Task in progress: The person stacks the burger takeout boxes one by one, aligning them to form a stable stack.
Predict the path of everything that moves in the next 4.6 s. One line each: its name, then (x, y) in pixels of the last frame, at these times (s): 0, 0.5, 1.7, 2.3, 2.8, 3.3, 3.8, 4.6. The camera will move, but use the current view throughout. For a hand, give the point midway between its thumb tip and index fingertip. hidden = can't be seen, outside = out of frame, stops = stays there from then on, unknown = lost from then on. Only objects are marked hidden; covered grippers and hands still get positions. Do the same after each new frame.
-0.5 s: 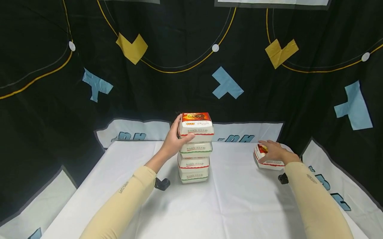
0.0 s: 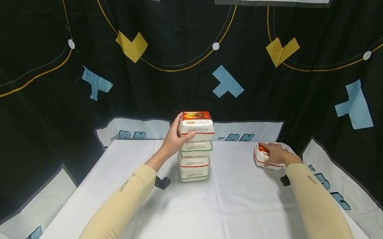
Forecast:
white burger box with red-orange lid: (269, 157) (269, 158) (270, 159) (269, 156) (268, 153) (264, 147) (258, 138) (245, 127)
right hand: (257, 154) (258, 155) (258, 155) (257, 153) (256, 150) (252, 145) (246, 137) (234, 125)

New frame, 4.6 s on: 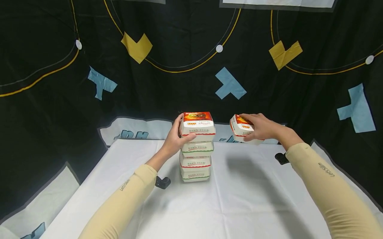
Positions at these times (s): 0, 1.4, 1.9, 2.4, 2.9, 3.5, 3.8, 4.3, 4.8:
white burger box with red-orange lid: (247, 129) (228, 107) (223, 105) (217, 103) (211, 104) (205, 106) (203, 107) (200, 109) (199, 109)
right hand: (236, 127) (217, 105) (212, 102) (206, 101) (200, 103) (195, 104) (193, 105) (189, 107) (187, 107)

